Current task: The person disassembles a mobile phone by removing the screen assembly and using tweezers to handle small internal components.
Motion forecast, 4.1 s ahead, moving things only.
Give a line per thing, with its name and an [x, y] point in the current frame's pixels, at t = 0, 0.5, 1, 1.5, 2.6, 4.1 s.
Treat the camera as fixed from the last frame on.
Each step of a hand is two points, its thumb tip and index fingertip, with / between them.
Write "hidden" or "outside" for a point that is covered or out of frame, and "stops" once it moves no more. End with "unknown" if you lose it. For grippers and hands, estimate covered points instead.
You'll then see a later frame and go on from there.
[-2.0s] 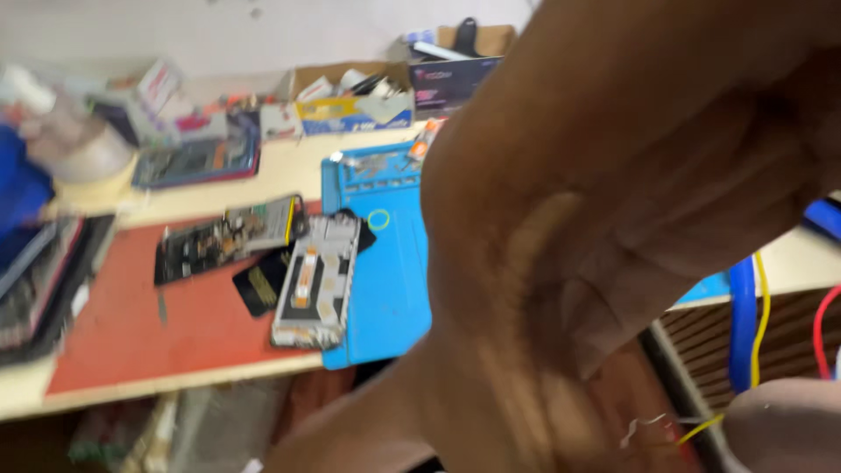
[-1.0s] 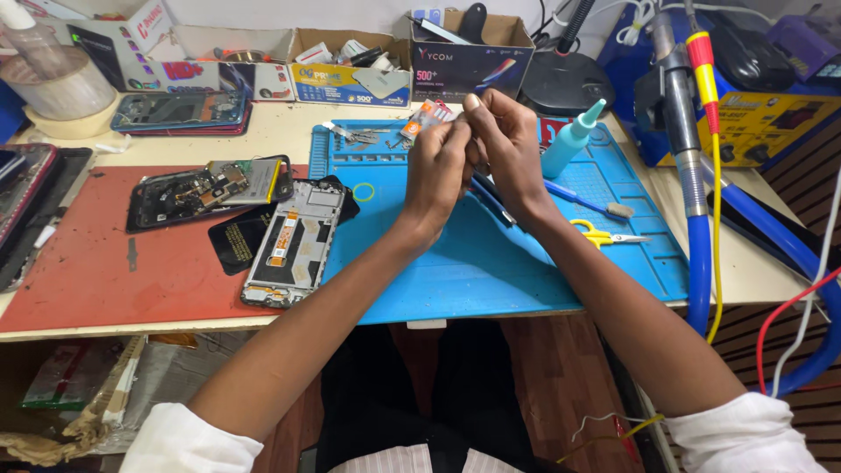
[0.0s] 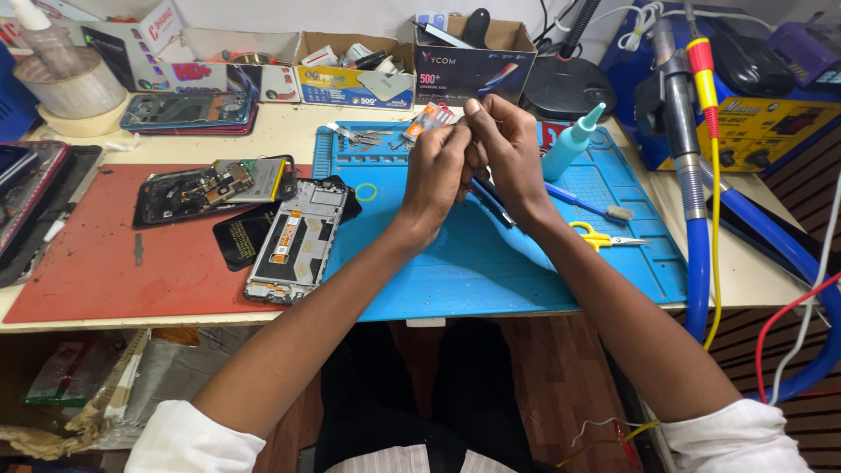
phone midframe chassis: [297, 240] [297, 240] [297, 240] [297, 240] [321, 250] [367, 221]
black plastic pry card: [244, 236] [244, 236] [244, 236] [244, 236] [244, 236] [395, 164]
left hand: [465, 122]/[475, 162] [386, 97]/[441, 136] [362, 96]/[430, 116] [478, 126]/[456, 142] [357, 235]/[320, 144] [407, 208]/[392, 148]
right hand: [472, 105]/[476, 137] [500, 91]/[477, 132] [514, 87]/[471, 131] [468, 117]/[465, 147] [416, 176]/[426, 190] [433, 167]/[423, 147]

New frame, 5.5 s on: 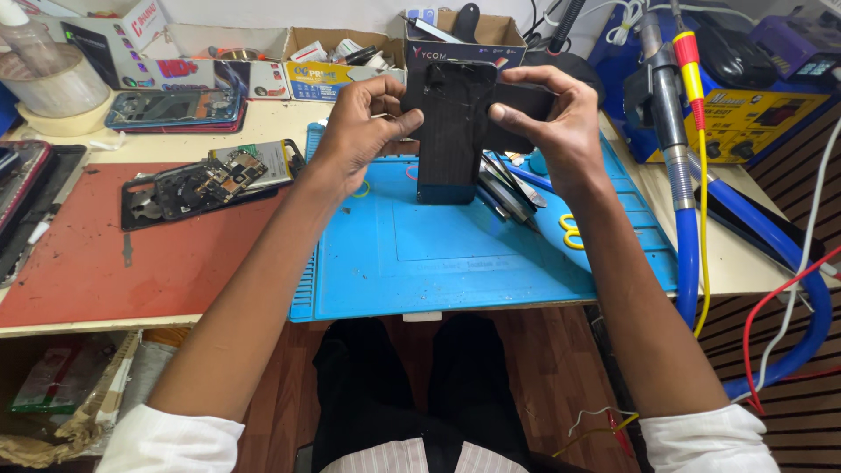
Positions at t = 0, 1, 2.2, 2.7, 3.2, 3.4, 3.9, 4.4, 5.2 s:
phone midframe chassis: [448, 131] [454, 141] [418, 153] [442, 132] [413, 148] [416, 144] [406, 121] [410, 133] [400, 153]
phone screen panel: [448, 138] [457, 150] [439, 140] [461, 130] [422, 152] [428, 148] [418, 132] [430, 138] [420, 155]
black plastic pry card: [513, 116] [507, 137] [430, 118] hidden hidden hidden [374, 102] [387, 145] [467, 171]
left hand: [421, 117]/[417, 104] [438, 116]/[483, 80] [446, 127]/[438, 83] [384, 54]/[415, 67] [403, 78]/[429, 97] [397, 75]/[420, 85] [382, 68]/[387, 61] [397, 74]/[404, 49] [389, 94]/[406, 65]
right hand: [491, 117]/[504, 83] [482, 165]/[492, 144] [425, 166]/[442, 89] [438, 168]/[463, 87] [449, 173]/[419, 155] [449, 171]/[414, 155] [444, 203]/[435, 114] [468, 134]/[434, 127] [479, 136]/[464, 118]

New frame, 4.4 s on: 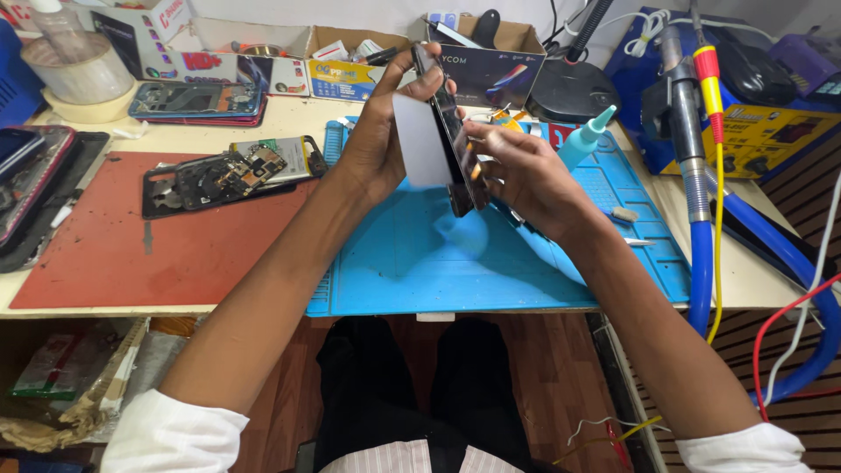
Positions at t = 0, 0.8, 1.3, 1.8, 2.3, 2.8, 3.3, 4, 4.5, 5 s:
phone midframe chassis: [443, 131] [434, 150] [436, 148] [442, 141] [445, 145] [443, 144] [445, 143] [407, 107] [412, 121] [411, 162]
phone screen panel: [459, 138] [450, 155] [447, 145] [452, 143] [456, 153] [456, 152] [456, 149] [432, 150] [465, 137] [474, 137]
black plastic pry card: [423, 142] [493, 173] [491, 200] [480, 219] stops
left hand: [433, 73]/[438, 48] [426, 92]/[440, 64] [424, 90]/[436, 62] [432, 99]/[423, 62] [442, 109]/[425, 61] [439, 108]/[426, 58] [437, 107]/[424, 55] [386, 72]/[375, 27] [380, 67]/[391, 44] [389, 87]/[426, 106]
right hand: [497, 136]/[461, 127] [503, 139]/[490, 121] [481, 126]/[466, 117] [459, 184]/[459, 115] [458, 192]/[457, 141] [459, 197]/[459, 139] [455, 196]/[458, 139] [447, 212]/[454, 158] [473, 176]/[467, 140] [518, 120]/[459, 132]

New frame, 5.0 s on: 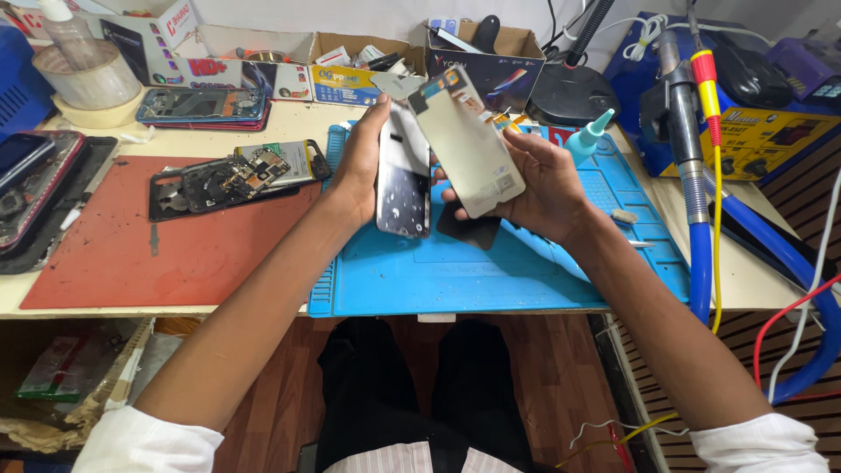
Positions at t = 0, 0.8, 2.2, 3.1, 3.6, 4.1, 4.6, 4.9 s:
phone midframe chassis: [403, 168] [392, 243] stops
phone screen panel: [467, 142] [456, 172] [455, 189] [460, 189] [458, 181] [431, 184] [433, 201] [431, 202]
black plastic pry card: [470, 229] [470, 229] [470, 229] [470, 229] [470, 229] [483, 197] [479, 206] [479, 206]
black tweezers: hidden hidden hidden hidden hidden hidden [516, 188] [514, 143]
teal squeeze bottle: [582, 142] [582, 142] [582, 142] [582, 142] [582, 142] [582, 142] [622, 160] [619, 201]
left hand: [383, 93]/[420, 112] [396, 101]/[404, 110] [430, 113]/[495, 161] [439, 114]/[506, 171] [440, 111]/[496, 145] [443, 133]/[459, 122] [459, 154]/[466, 133] [459, 154]/[466, 132]
right hand: [510, 126]/[452, 138] [496, 129]/[444, 165] [531, 110]/[489, 133] [525, 128]/[514, 144] [527, 112]/[506, 147] [516, 157]/[505, 146] [523, 175]/[520, 151] [512, 138]/[523, 109]

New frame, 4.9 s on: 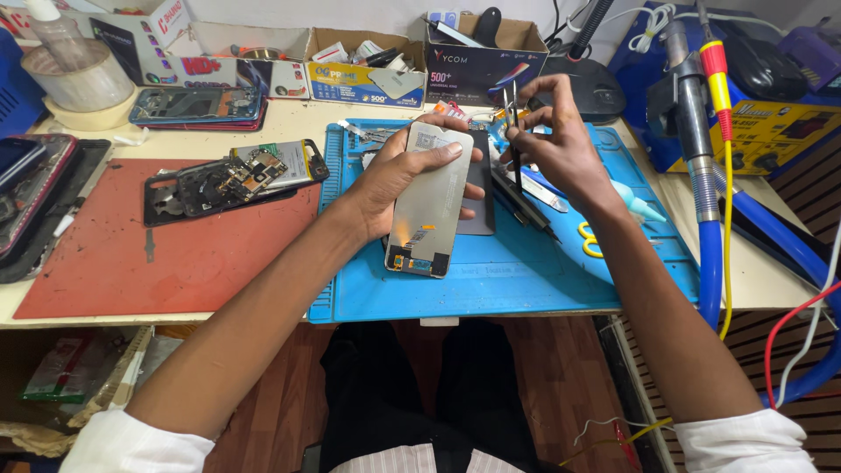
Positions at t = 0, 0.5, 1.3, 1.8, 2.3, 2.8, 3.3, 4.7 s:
black tweezers: [514, 138] [493, 162] [542, 102] [532, 117] [536, 116] [553, 111] [561, 116] [556, 119]
right hand: [512, 132]/[523, 103] [493, 153]/[470, 131] [522, 105]/[518, 100] [506, 123]/[520, 112] [513, 120]/[523, 110] [521, 112]/[532, 105] [511, 118]/[531, 111] [501, 120]/[523, 116]

